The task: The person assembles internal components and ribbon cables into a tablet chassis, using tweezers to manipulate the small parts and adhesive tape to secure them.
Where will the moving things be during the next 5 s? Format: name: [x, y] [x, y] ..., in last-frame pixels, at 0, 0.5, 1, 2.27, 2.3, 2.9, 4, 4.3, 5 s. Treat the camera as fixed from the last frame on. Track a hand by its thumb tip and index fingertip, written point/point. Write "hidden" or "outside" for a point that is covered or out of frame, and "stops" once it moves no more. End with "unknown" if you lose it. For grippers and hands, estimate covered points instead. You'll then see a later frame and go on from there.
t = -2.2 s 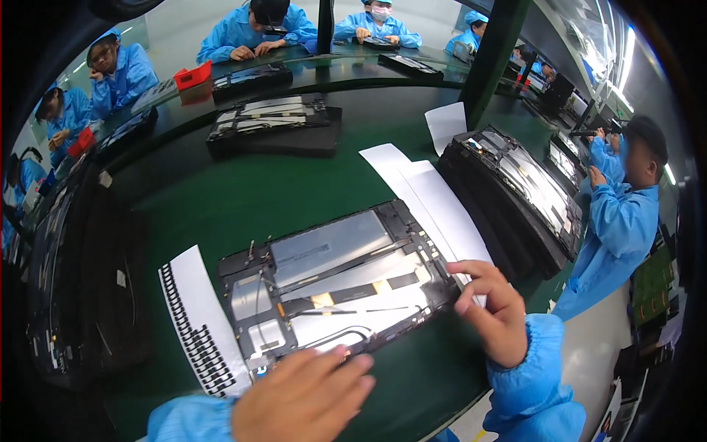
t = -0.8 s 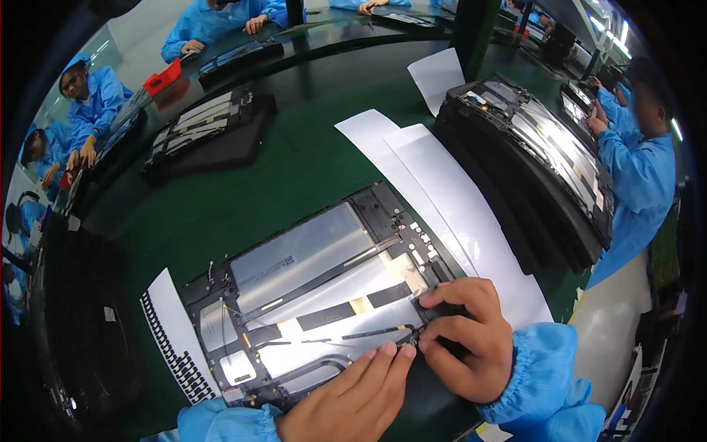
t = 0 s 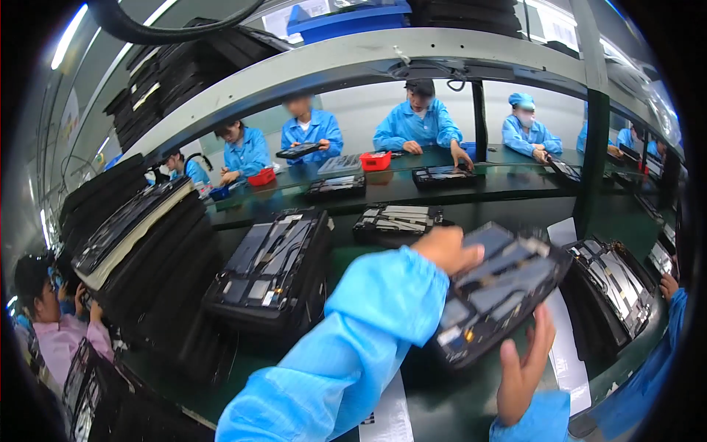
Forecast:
open tablet chassis on foam pad: [497, 290] [276, 245] [265, 251] stops
open tablet chassis on foam pad: [400, 220] [400, 220] [381, 218] [428, 207] [434, 211] [457, 339] stops
white sheet of black adhesive tape pieces: [389, 411] [389, 411] [389, 411] [389, 411] [389, 411] [374, 360] [364, 337] stops
left hand: [484, 254]/[457, 251] [247, 221]/[232, 235] [267, 242]/[259, 213] [389, 226]/[351, 216] [394, 231]/[352, 221] [377, 395]/[376, 365] [419, 407]/[438, 390] [423, 402]/[438, 391] [433, 409]/[450, 390]
right hand: [505, 344]/[538, 308] [291, 275]/[312, 233] [366, 252]/[378, 225] [493, 194]/[498, 189] [506, 192]/[509, 185] [469, 324]/[469, 319] [478, 385]/[478, 380] [476, 389]/[479, 385] [476, 393]/[479, 382]

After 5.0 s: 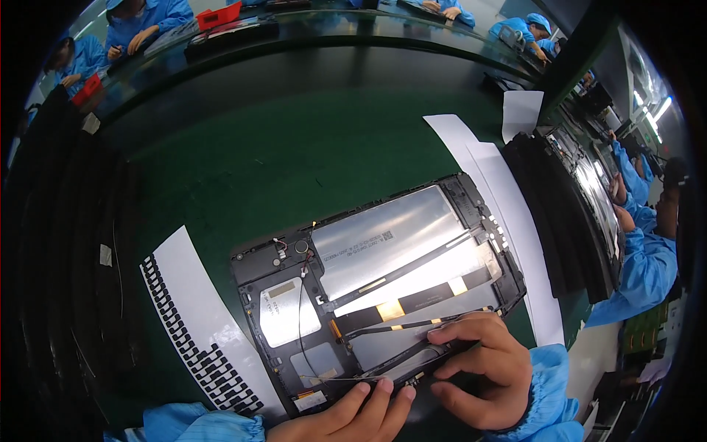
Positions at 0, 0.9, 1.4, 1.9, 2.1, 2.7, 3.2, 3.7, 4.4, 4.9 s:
open tablet chassis on foam pad: [376, 293] [388, 298] [388, 298] [388, 298] [390, 282] [403, 274] [408, 270] [417, 276] [408, 294] hidden
white sheet of black adhesive tape pieces: [204, 337] [252, 369] [235, 356] [222, 364] [193, 311] stops
left hand: [381, 439]/[396, 401] outside/[287, 423] [267, 436]/[271, 414] outside/[300, 436] [429, 406]/[460, 374] [438, 394]/[460, 358] [456, 388]/[475, 347] [443, 394]/[468, 358] [385, 256]/[338, 211] unknown
right hand: [439, 394]/[441, 379] outside outside [492, 384]/[501, 380] [504, 329]/[510, 325] [490, 335]/[494, 331] [491, 341]/[496, 328] [491, 331]/[498, 320] [447, 366]/[457, 313] unknown

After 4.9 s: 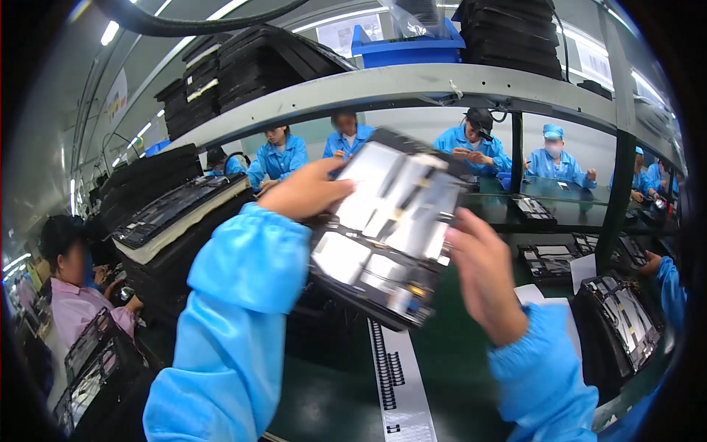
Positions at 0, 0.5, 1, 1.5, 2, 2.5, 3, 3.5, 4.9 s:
open tablet chassis on foam pad: [384, 227] [318, 241] [316, 243] [368, 203] [354, 200] [344, 195] stops
open tablet chassis on foam pad: [549, 262] [549, 262] [549, 262] [549, 262] [549, 262] [528, 270] [510, 274] [501, 272] [494, 353]
stack of tablet chassis and black foam pads: [315, 304] [315, 304] [326, 280] [370, 244] [355, 235] [317, 234] stops
left hand: [356, 188]/[350, 177] [285, 232]/[280, 239] [306, 330]/[293, 319] [311, 260]/[322, 257] [294, 235]/[302, 232] [357, 263]/[350, 240] [483, 275]/[472, 260] [433, 338]/[417, 292] [399, 382]/[405, 348]
right hand: [447, 233]/[449, 207] [332, 246]/[361, 228] [390, 249]/[385, 257] [428, 259]/[424, 256] [397, 247]/[412, 232] [502, 241]/[505, 245] [549, 269]/[557, 281] [568, 260]/[559, 268] [414, 363]/[419, 364]

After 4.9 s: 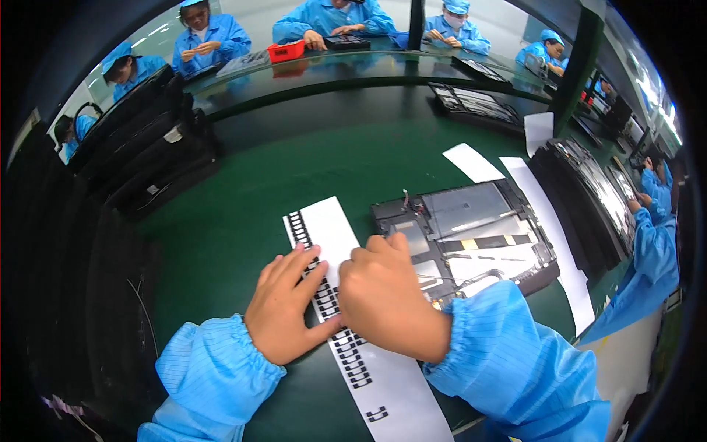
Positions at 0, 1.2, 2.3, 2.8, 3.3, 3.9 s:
white sheet of black adhesive tape pieces: [359, 326] [349, 250] [364, 311] [343, 304] [320, 237] [320, 237]
left hand: [337, 320]/[323, 268] [436, 344]/[450, 325] [370, 394]/[399, 370] [342, 386]/[364, 366] [485, 332]/[507, 303] [511, 324]/[523, 298]
right hand: [346, 288]/[354, 287] [494, 316]/[499, 311] [443, 392]/[443, 380] [390, 416]/[400, 401] [537, 292]/[537, 290] [540, 287]/[538, 280]

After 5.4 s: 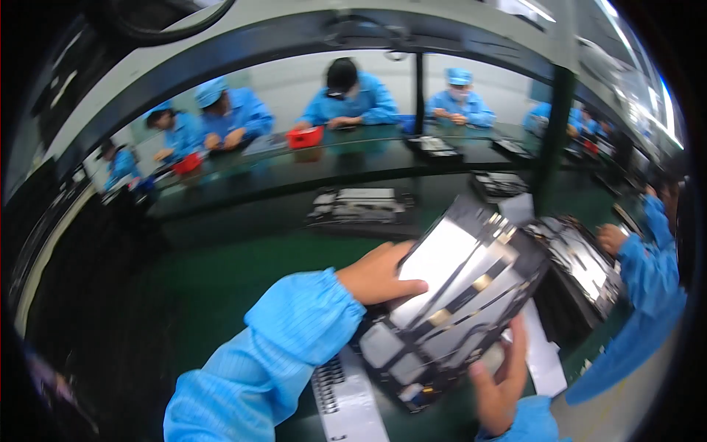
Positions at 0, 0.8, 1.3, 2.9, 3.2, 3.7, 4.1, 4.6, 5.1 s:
open tablet chassis on foam pad: [453, 304] [223, 316] stops
open tablet chassis on foam pad: [359, 208] [359, 208] [345, 202] [388, 312] [419, 308] [413, 308] [415, 315] [415, 319] [425, 314]
white sheet of black adhesive tape pieces: [346, 398] [346, 398] [346, 398] [328, 359] [324, 326] [324, 326] [324, 326] [324, 326] [340, 366]
left hand: [426, 289]/[418, 249] [241, 266]/[230, 234] [307, 219]/[287, 207] [324, 383]/[323, 354] [363, 392]/[384, 358] [382, 386]/[397, 365] [418, 387]/[431, 363] [415, 387]/[429, 368] [324, 417]/[343, 398]
right hand: [475, 365]/[516, 314] [316, 282]/[321, 264] [385, 201]/[395, 211] [380, 320]/[385, 321] [453, 348]/[453, 346] [440, 361]/[442, 357] [450, 363]/[451, 352] [445, 364]/[442, 353] [377, 438]/[374, 416]

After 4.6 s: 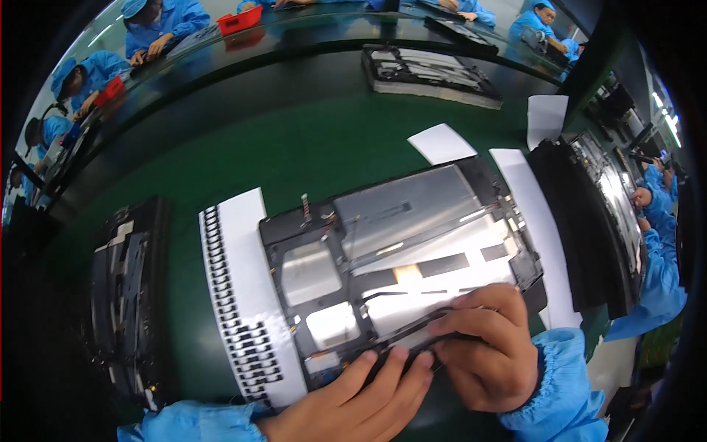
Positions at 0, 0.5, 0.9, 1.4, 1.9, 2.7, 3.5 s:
open tablet chassis on foam pad: [398, 271] [411, 258] [411, 258] [411, 258] [405, 251] [406, 250] [399, 252]
white sheet of black adhesive tape pieces: [249, 301] [286, 361] [274, 349] [247, 279] stops
left hand: [406, 402]/[428, 372] [280, 435]/[298, 418] [280, 426]/[286, 410] [423, 421]/[463, 394] [450, 364]/[474, 327] [481, 363]/[493, 322] [454, 356]/[480, 326]
right hand: [449, 357]/[449, 347] outside outside [544, 300]/[548, 298] [514, 309]/[519, 304] [510, 307]/[515, 301] [505, 304]/[511, 296]

